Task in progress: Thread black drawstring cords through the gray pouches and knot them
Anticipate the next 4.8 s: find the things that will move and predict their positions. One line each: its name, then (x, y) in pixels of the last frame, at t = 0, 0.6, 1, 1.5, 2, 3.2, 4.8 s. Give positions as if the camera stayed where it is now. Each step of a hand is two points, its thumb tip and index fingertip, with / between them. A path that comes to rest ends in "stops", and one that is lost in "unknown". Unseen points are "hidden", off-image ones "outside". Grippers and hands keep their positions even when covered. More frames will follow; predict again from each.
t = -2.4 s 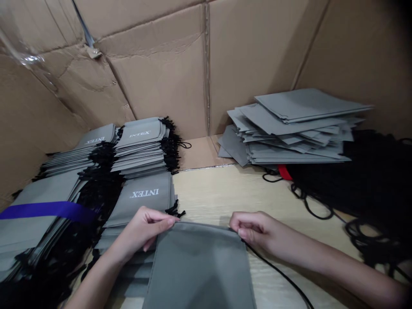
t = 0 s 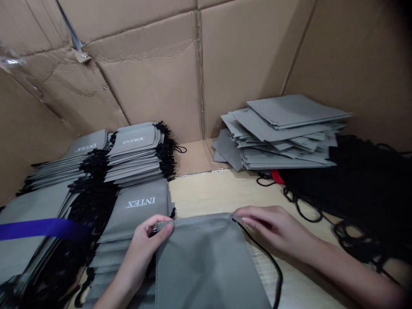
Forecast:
gray fabric pouch: (206, 266) (193, 251) (193, 247) (201, 249) (191, 246) (199, 253) (210, 245)
black drawstring cord: (273, 260) (273, 260) (273, 260) (273, 260) (273, 260) hidden (244, 225)
left hand: (175, 223)/(172, 225) (170, 217)/(164, 223) (170, 216)/(170, 216) (177, 219)/(176, 219) (167, 215)/(167, 218) (164, 210)/(160, 221) (167, 220)/(163, 229)
right hand: (243, 219)/(233, 218) (249, 212)/(232, 216) (244, 214)/(236, 219) (240, 218)/(245, 229) (240, 214)/(244, 225) (230, 219)/(233, 225) (251, 224)/(245, 226)

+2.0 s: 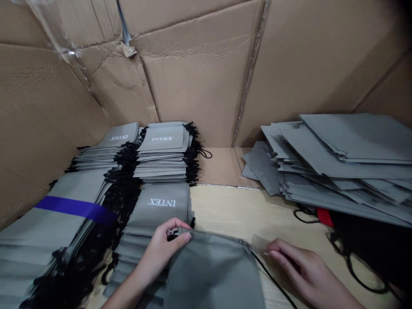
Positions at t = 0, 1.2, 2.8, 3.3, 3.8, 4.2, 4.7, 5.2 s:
gray fabric pouch: (214, 275) (220, 283) (235, 281) (235, 278) (235, 275) (222, 286) (221, 300) (209, 305)
black drawstring cord: (274, 280) hidden (292, 290) (184, 237) (167, 231) (153, 229) (173, 219) (170, 236)
left hand: (191, 232)/(189, 232) (189, 227)/(183, 234) (191, 239)/(185, 245) (187, 241)/(173, 256) (185, 232)/(189, 217) (185, 228)/(181, 234) (184, 237)/(179, 231) (175, 237)/(172, 240)
right hand: (271, 252)/(274, 266) (259, 255)/(259, 261) (287, 273)/(278, 272) unknown

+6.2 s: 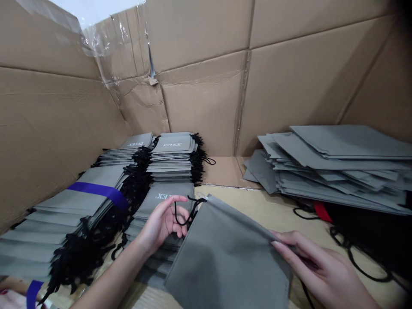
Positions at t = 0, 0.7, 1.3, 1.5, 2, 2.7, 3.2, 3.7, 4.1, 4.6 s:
gray fabric pouch: (229, 259) (237, 262) (237, 262) (237, 261) (237, 258) (240, 264) (240, 267) (242, 262) (248, 263) (244, 268)
black drawstring cord: (182, 221) (183, 207) (181, 208) (187, 212) (189, 209) (185, 202) (194, 214) (194, 214) (187, 206) (180, 217)
long metal threading needle: (203, 198) (199, 210) (201, 207) (201, 206) (202, 203) (200, 209) (195, 219) (199, 213) (203, 211) (197, 218)
left hand: (179, 198)/(187, 201) (171, 195)/(173, 200) (169, 191)/(170, 202) (180, 198)/(183, 207) (189, 214)/(188, 211) (173, 196)/(174, 200) (182, 202)/(183, 210) (194, 216)/(190, 220) (175, 195)/(178, 204) (158, 193)/(163, 196)

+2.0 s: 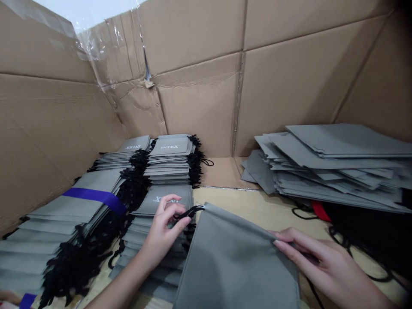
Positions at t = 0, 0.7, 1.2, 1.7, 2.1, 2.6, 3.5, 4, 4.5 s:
gray fabric pouch: (237, 262) (240, 268) (239, 271) (241, 266) (248, 267) (244, 272) (242, 275) (245, 278) (249, 282)
black drawstring cord: (187, 212) (183, 205) (192, 218) (192, 218) (185, 210) (177, 221) (192, 225) (190, 242) (189, 242)
long metal threading needle: (200, 206) (198, 212) (193, 223) (197, 216) (201, 214) (196, 222) (193, 225) hidden hidden
left hand: (187, 218)/(186, 214) (170, 199)/(171, 203) (180, 206)/(181, 214) (192, 220)/(188, 224) (172, 199)/(176, 208) (154, 197)/(160, 200) (191, 225)/(195, 225) (195, 226)/(198, 226) (175, 212)/(186, 206)
right hand: (278, 245)/(272, 245) (273, 244)/(267, 245) (274, 254)/(265, 249) (278, 249)/(268, 243) (280, 241)/(270, 238) (272, 248)/(263, 245) (268, 250)/(265, 251) (270, 250)/(267, 255) (274, 247)/(267, 244)

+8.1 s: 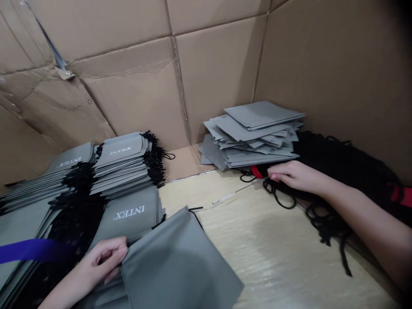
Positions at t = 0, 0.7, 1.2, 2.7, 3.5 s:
gray fabric pouch: (179, 264) (196, 274) (199, 273) (193, 268) (218, 261)
black drawstring cord: (195, 210) (215, 223) (218, 210) (219, 209) (235, 201)
long metal threading needle: (239, 191) (214, 188) stops
left hand: (134, 246)/(116, 266) (146, 243)/(139, 258) (148, 243)/(133, 259) (144, 241)/(132, 259) (226, 214)/(228, 223)
right hand: (266, 176)/(280, 185) (212, 219)/(213, 219) (231, 204)/(233, 210) (226, 198)/(227, 204) (250, 193)/(240, 195)

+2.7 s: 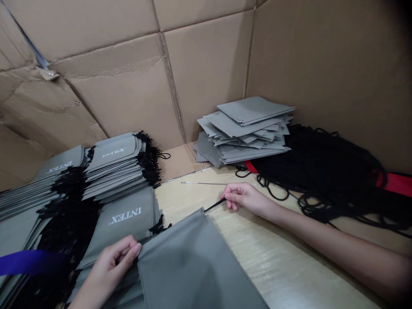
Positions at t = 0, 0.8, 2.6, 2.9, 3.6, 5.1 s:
gray fabric pouch: (192, 266) (215, 257) (217, 245) (222, 246) (205, 274) (227, 267)
black drawstring cord: (216, 205) (230, 198) (225, 211) (232, 218) (228, 237) (219, 212)
left hand: (140, 243)/(129, 262) (222, 210)/(224, 218) (228, 207)/(230, 223) (235, 224)/(216, 214) (241, 249)/(222, 227) (216, 215)/(218, 215)
right hand: (221, 194)/(223, 200) (245, 187)/(234, 190) unknown

